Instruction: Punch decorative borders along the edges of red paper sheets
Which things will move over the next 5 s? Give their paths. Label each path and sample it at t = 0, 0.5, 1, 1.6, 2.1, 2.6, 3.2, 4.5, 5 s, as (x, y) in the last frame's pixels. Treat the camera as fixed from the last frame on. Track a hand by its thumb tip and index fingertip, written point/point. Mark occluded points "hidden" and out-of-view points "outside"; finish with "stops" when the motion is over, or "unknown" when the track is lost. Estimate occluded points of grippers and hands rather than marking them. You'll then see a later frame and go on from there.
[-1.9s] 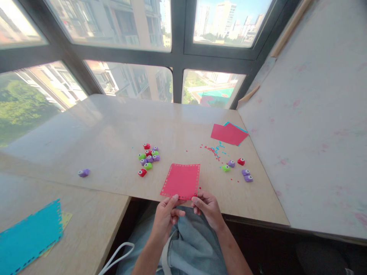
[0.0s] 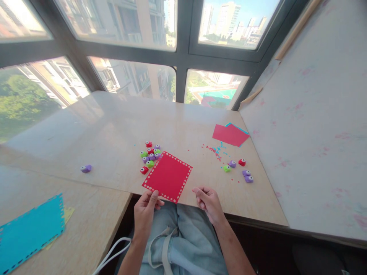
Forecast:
red paper sheet with punched border: (167, 176) (111, 174) (29, 221) (51, 208) stops
left hand: (158, 192)/(158, 197) (109, 192)/(109, 196) (62, 223)/(59, 220) (135, 190)/(133, 189) (179, 178)/(181, 177) (182, 179)/(186, 178) (162, 178)/(154, 174) (170, 173)/(171, 172) (171, 169)/(174, 169)
right hand: (194, 188)/(195, 195) (193, 190)/(194, 195) (195, 187)/(194, 193) (192, 190)/(193, 194) (196, 187)/(194, 193) (226, 176)/(224, 172) (198, 185)/(197, 181) (221, 138)/(222, 137) (211, 128)/(218, 134)

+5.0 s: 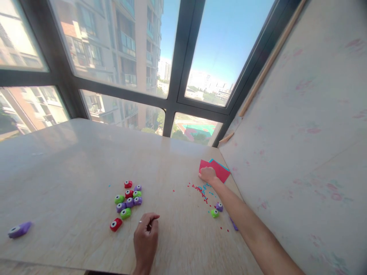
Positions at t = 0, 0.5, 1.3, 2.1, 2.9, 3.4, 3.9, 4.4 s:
plain red paper sheet: (211, 170) (210, 168) (223, 168) (259, 251) (244, 250) (216, 246) (214, 212) (197, 223)
left hand: (155, 220)/(158, 220) (160, 211)/(164, 211) (161, 213)/(165, 211) (163, 215)/(166, 213) stops
right hand: (198, 166)/(205, 173) (211, 163)/(209, 165) (235, 163)/(237, 164) (267, 229)/(268, 231) (252, 228)/(255, 230) (227, 230)/(227, 231) (231, 203)/(231, 207) (194, 194)/(193, 200)

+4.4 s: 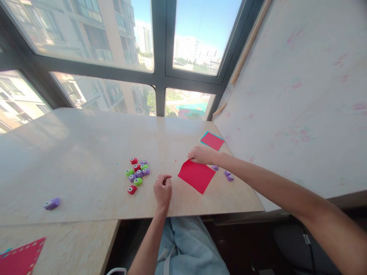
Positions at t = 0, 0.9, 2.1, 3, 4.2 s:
plain red paper sheet: (197, 175) (196, 144) (201, 152) (192, 163) (195, 194)
right hand: (192, 158)/(192, 163) (197, 134)/(195, 137) (205, 139)/(200, 141) (202, 153)/(202, 156) (208, 183)/(203, 181)

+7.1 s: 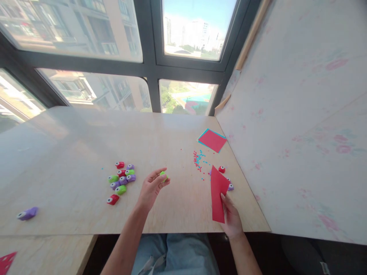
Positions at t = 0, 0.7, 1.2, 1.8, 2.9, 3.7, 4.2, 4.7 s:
plain red paper sheet: (218, 194) (186, 201) (184, 200) (181, 199) (182, 199) (183, 191) (184, 194) (185, 196)
green craft punch: (163, 176) (149, 186) (150, 187) (154, 188) (158, 188) (161, 182) stops
left hand: (166, 175)/(166, 169) (156, 184)/(158, 178) (152, 187)/(157, 178) (158, 183)/(159, 184) (156, 184)/(156, 182) (159, 184)/(161, 180) stops
right hand: (221, 194)/(216, 189) (196, 198)/(196, 197) (192, 197)/(194, 199) (190, 195)/(191, 199) (191, 193)/(191, 194) (191, 184)/(188, 187) (192, 186)/(190, 188) (193, 189)/(190, 189)

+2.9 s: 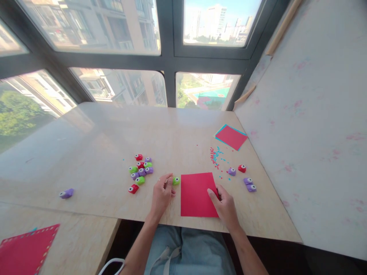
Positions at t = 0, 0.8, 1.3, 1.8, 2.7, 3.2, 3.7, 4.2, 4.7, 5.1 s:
plain red paper sheet: (199, 195) (200, 187) (202, 189) (202, 192) (200, 191) stops
right hand: (209, 189)/(209, 191) (209, 181)/(205, 183) (211, 183)/(207, 184) (211, 185)/(207, 186) (209, 185)/(206, 185) (207, 187)/(204, 186) (208, 189)/(204, 188) (207, 185)/(204, 187) (206, 182)/(203, 186) (206, 185)/(204, 189)

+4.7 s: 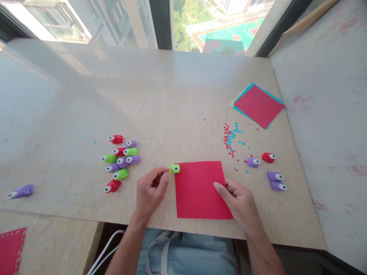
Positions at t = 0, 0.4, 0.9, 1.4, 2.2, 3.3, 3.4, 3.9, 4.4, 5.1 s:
left hand: (167, 174)/(170, 172) (168, 174)/(171, 172) (169, 174)/(172, 171) (169, 173)/(172, 171) (178, 163)/(166, 176) (180, 164)/(169, 175) (180, 164)/(168, 175) (181, 163)/(169, 177) (181, 164)/(175, 179) (179, 165)/(175, 178)

